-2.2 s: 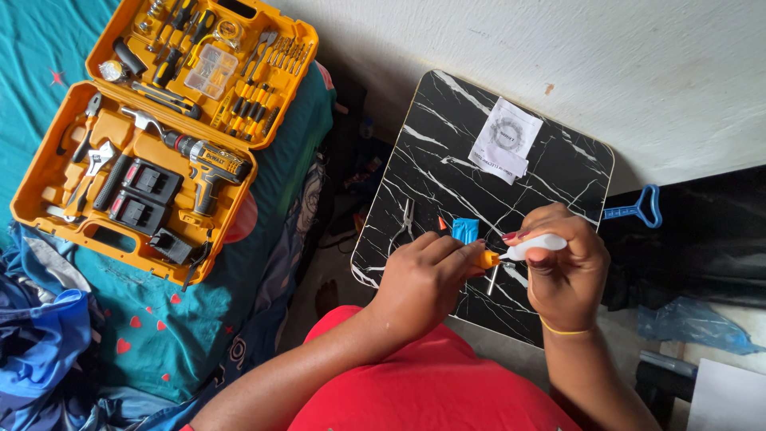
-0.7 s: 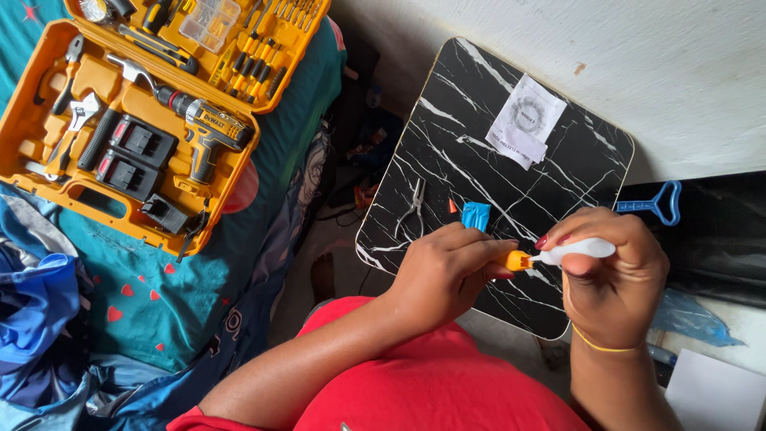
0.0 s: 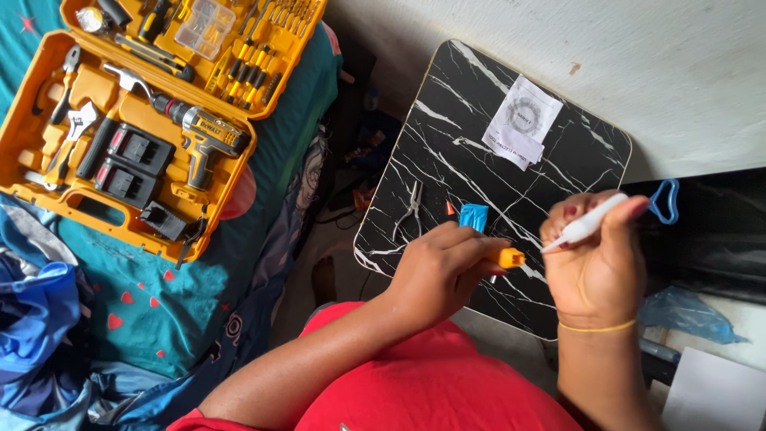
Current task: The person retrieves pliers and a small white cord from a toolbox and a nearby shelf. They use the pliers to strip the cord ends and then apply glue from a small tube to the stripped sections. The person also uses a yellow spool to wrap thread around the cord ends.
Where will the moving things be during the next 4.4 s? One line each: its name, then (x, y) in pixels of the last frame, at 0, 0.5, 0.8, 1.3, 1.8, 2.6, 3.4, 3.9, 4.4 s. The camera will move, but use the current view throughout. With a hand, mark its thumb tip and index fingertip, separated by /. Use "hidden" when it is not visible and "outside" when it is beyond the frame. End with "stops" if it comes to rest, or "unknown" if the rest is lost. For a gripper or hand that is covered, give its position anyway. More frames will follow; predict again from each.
small white glue tube: (586, 223) (532, 262) (490, 269) (480, 269) (507, 299) outside outside hidden hidden
yellow plier handle grip: (507, 257) (418, 249) (419, 254) (430, 279) stops
left hand: (494, 271)/(502, 246) (417, 253)/(413, 247) (414, 261)/(414, 254) (481, 286)/(487, 259) (533, 303)/(542, 293) outside outside outside outside
right hand: (646, 202)/(597, 214) (550, 250)/(533, 265) (500, 261)/(489, 276) (481, 263)/(473, 274) (508, 289)/(495, 290) outside/(704, 430) outside outside outside

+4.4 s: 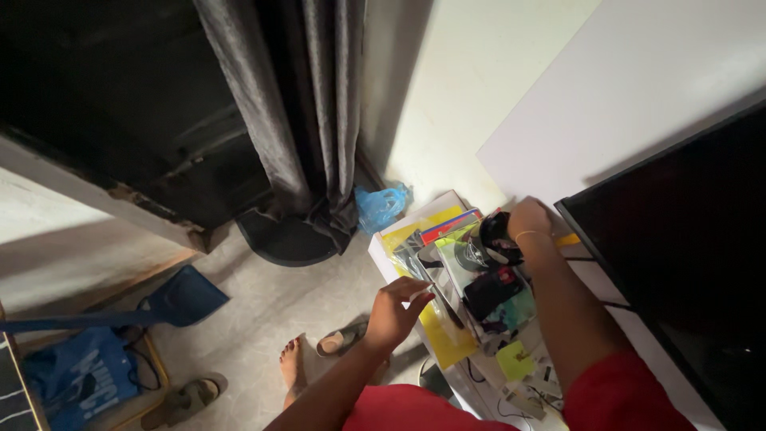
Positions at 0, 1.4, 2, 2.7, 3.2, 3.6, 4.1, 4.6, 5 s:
small white glue tube: hidden (422, 273) (201, 412) outside outside outside outside outside outside
yellow thread spool with needle: hidden (459, 253) (233, 357) outside outside outside outside hidden hidden
left hand: (431, 294)/(430, 283) (431, 280)/(427, 260) (215, 400)/(216, 398) outside outside outside outside outside outside
right hand: (518, 212)/(528, 209) (489, 220)/(486, 224) (257, 301)/(257, 303) outside outside outside unknown

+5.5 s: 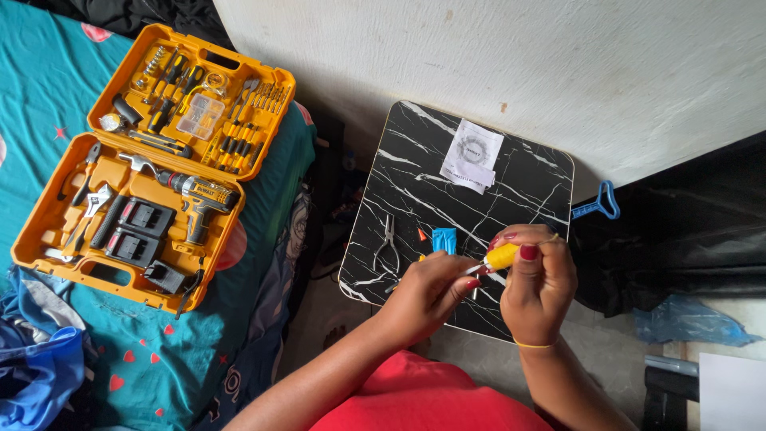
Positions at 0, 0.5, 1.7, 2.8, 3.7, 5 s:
small white glue tube: (469, 272) (455, 279) (461, 275) (458, 289) (458, 292) (459, 279)
yellow thread spool with needle: (503, 255) (499, 253) (495, 260) (503, 272) (500, 273) (493, 262)
left hand: (477, 284)/(483, 266) (477, 285)/(463, 250) (474, 276)/(479, 258) (488, 299)/(453, 232) (493, 305)/(458, 241) (482, 291)/(456, 281)
right hand: (524, 244)/(513, 241) (517, 237)/(504, 243) (537, 243)/(526, 237) (529, 247)/(527, 251) (521, 245)/(523, 251) (529, 230)/(517, 237)

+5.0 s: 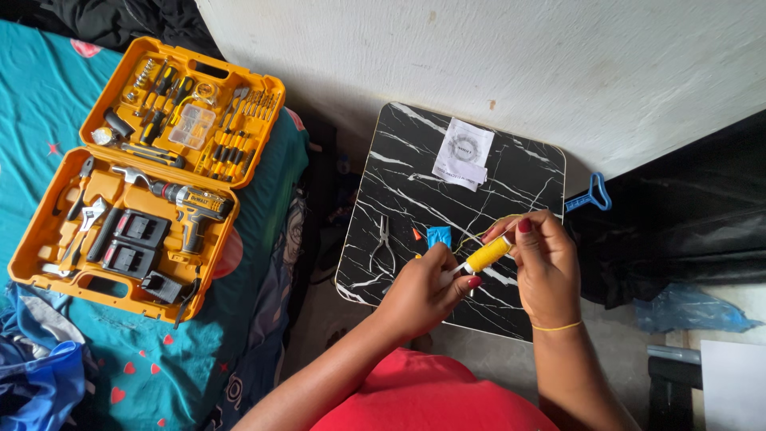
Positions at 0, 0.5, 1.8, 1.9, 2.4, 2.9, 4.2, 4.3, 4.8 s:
small white glue tube: (455, 272) (465, 263) (446, 267) (450, 265) (458, 274) (451, 254) (485, 294) stops
yellow thread spool with needle: (488, 254) (509, 244) (516, 241) (515, 242) (533, 246) (492, 298) (558, 285) (557, 283) (552, 278)
left hand: (478, 284)/(451, 274) (471, 272)/(472, 257) (464, 259)/(467, 248) (464, 262)/(467, 256) (467, 282)/(468, 272) (475, 258)/(476, 261) (511, 309)/(521, 283) stops
right hand: (523, 221)/(512, 228) (545, 210)/(539, 209) (527, 240)/(526, 216) (528, 240)/(524, 216) (535, 237)/(539, 222) (495, 296)/(483, 243) (598, 285)/(595, 270) (595, 282)/(594, 269) (583, 277)/(586, 265)

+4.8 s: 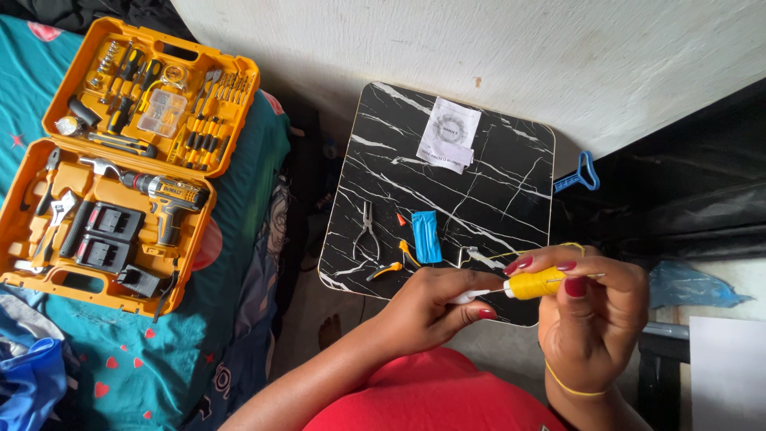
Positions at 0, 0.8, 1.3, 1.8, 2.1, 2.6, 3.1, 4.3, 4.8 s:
small white glue tube: (467, 296) (469, 294) (464, 294) (463, 295) (465, 292) (464, 278) (387, 253) (413, 246) (428, 230)
yellow plier handle grip: (385, 271) (385, 271) (385, 271) (385, 271) (385, 271) (385, 271) hidden (356, 235) (367, 236)
yellow thread spool with needle: (535, 284) (531, 283) (518, 276) (511, 274) (511, 269) (537, 243) (495, 241) (457, 239) (457, 239)
left hand: (493, 313)/(504, 283) (493, 312)/(502, 281) (491, 316)/(494, 277) (488, 315)/(491, 278) (488, 311)/(491, 280) (484, 297)/(494, 277) (401, 254)/(406, 249) (376, 261)/(361, 238) (386, 254)/(380, 250)
right hand: (567, 283)/(571, 270) (559, 284)/(563, 270) (543, 261)/(540, 251) (531, 253)/(528, 250) (534, 251)/(530, 249) (566, 226)/(557, 222) (494, 228)/(508, 232) (425, 241)/(417, 247) (438, 221)/(435, 221)

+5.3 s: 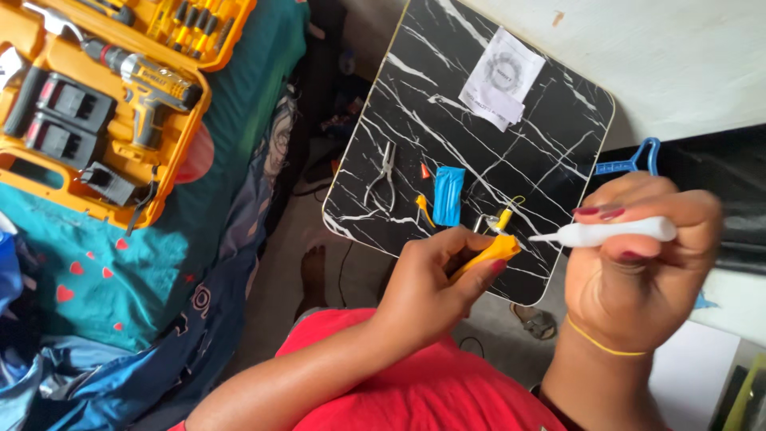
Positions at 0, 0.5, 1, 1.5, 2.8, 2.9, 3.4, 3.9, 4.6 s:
small white glue tube: (608, 232) (605, 239) (593, 240) (596, 249) (595, 227) (590, 231) (605, 241) (582, 244) (576, 227)
left hand: (497, 267)/(497, 250) (506, 266)/(509, 253) (507, 266)/(507, 260) (507, 267)/(506, 262) (503, 271)/(495, 258) (501, 270)/(492, 258) (494, 269)/(486, 257) stops
right hand: (623, 255)/(630, 228) (621, 261)/(618, 235) (603, 266)/(603, 228) (591, 266)/(595, 242) (636, 227)/(612, 217) (635, 229)/(606, 220) (619, 254)/(604, 230) (590, 255)/(579, 237) (614, 239)/(583, 219)

